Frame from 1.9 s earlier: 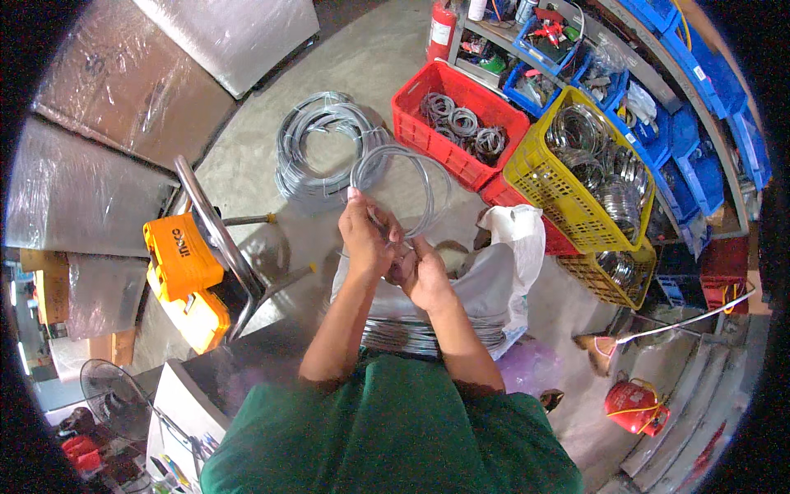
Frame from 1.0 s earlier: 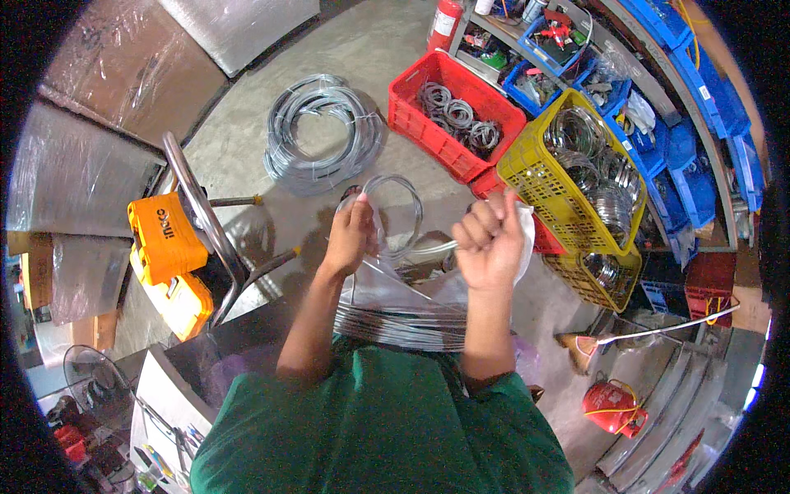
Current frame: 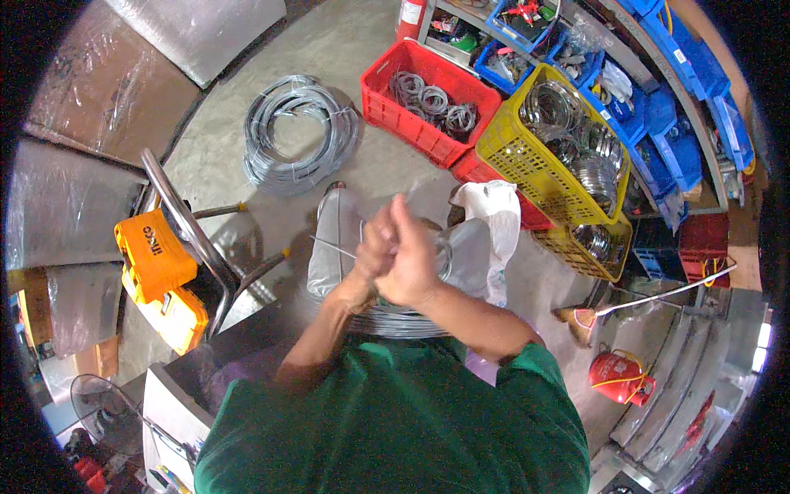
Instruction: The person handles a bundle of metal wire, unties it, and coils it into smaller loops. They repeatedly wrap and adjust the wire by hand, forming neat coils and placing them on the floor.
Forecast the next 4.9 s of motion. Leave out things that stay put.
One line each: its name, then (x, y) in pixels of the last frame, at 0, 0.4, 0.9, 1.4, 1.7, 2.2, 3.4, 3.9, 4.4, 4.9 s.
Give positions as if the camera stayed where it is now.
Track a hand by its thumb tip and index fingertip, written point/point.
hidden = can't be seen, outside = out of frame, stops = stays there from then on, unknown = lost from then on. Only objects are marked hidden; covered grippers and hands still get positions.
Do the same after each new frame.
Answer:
small coil of silver wire: (426, 251) (402, 259) (409, 257) (411, 259) (411, 259) (414, 259) (425, 244) hidden hidden hidden
left hand: (384, 239)/(396, 248) (392, 245)/(400, 277) (395, 236)/(408, 253) (380, 236)/(381, 273) (379, 236)/(376, 272) (368, 209)/(359, 254) (364, 218)/(371, 223) (367, 245)/(370, 247) (372, 282)/(370, 275) (384, 293)/(375, 287)
right hand: (408, 195)/(391, 235) (459, 170)/(437, 198) (444, 200)/(418, 230) (416, 207)/(439, 225) (438, 221)/(441, 213) (424, 238)/(416, 249) (428, 218)/(426, 221) (430, 165)/(430, 170) (416, 291)/(417, 284) (426, 292)/(434, 288)

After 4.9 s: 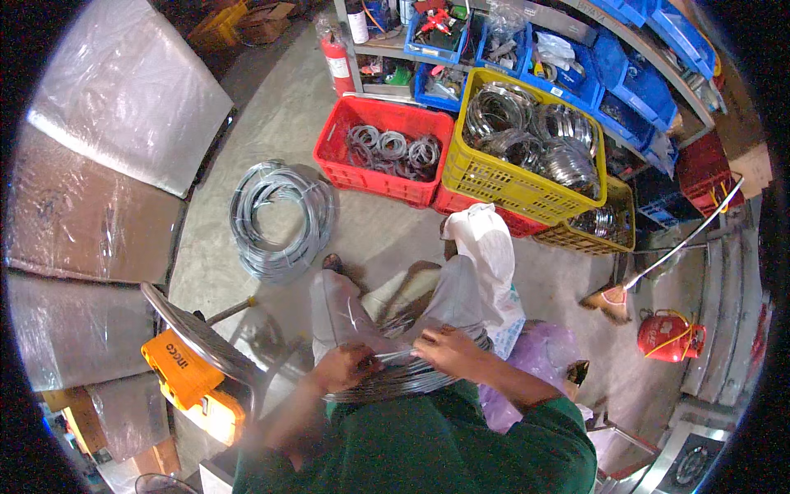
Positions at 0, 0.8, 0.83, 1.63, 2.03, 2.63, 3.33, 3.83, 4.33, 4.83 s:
long length of silver wire: (395, 354) (387, 231) (375, 218) (355, 345) (362, 314) (366, 316) (354, 325) (343, 325) (349, 322) (259, 239)
left hand: (377, 366)/(370, 361) (252, 305)/(252, 309) (236, 297)/(240, 305) (355, 350)/(336, 339) (296, 350)/(294, 355) (316, 343)/(319, 343) (316, 338)/(322, 336) (329, 327)/(329, 314) (336, 342)/(338, 331) (210, 365)/(226, 362)
right hand: (416, 355)/(423, 349) (566, 160)/(576, 146) (566, 134)/(577, 119) (391, 359)/(353, 309) (403, 308)/(401, 297) (428, 300)/(417, 272) (385, 329)/(379, 317) (359, 331)/(360, 330) (358, 337)/(362, 330) (353, 279)/(346, 271)

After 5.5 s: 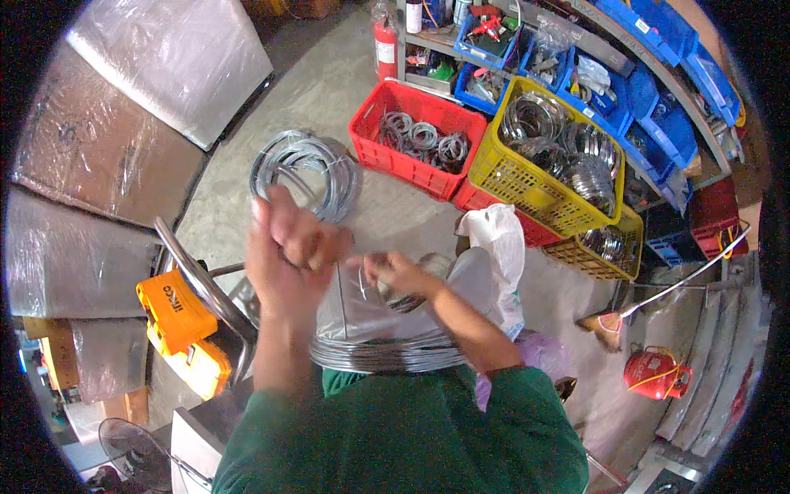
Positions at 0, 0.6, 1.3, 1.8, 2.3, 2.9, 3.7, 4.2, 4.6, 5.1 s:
long length of silver wire: (352, 253) (352, 249) (302, 164) (390, 118) (296, 133) (360, 253) (345, 270) (380, 265) (380, 263) (263, 164)
left hand: (239, 204)/(274, 238) (384, 268)/(383, 259) (183, 138)/(187, 145) (31, 284)/(35, 290) (185, 193)/(203, 215) (410, 264)/(405, 262) (353, 227)/(348, 200) (314, 231)/(335, 224) (338, 218)/(342, 263) (165, 214)/(188, 256)
right hand: (364, 264)/(353, 269) (388, 292)/(396, 285) (340, 179)/(350, 181) outside (400, 188)/(402, 185) (422, 270)/(435, 256) (371, 234)/(380, 244) (384, 228)/(394, 225) (381, 220)/(374, 208) (375, 214)/(362, 212)

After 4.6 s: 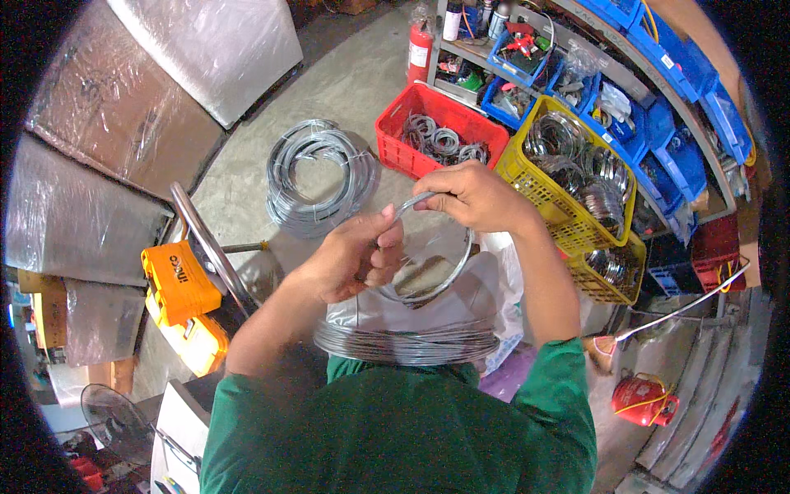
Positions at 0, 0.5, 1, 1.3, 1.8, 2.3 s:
long length of silver wire: (420, 247) (313, 138) (383, 184) (366, 188) (361, 208) (347, 232)
left hand: (388, 199)/(385, 242) (215, 164)/(234, 210) (411, 243)/(393, 235) (405, 236)/(388, 232) (356, 219)/(337, 251) (260, 214)/(264, 250)
right hand: (424, 207)/(417, 195) (407, 205)/(393, 202) (397, 261)/(398, 255) (405, 247)/(421, 239) (466, 163)/(490, 155) (448, 231)/(452, 237)

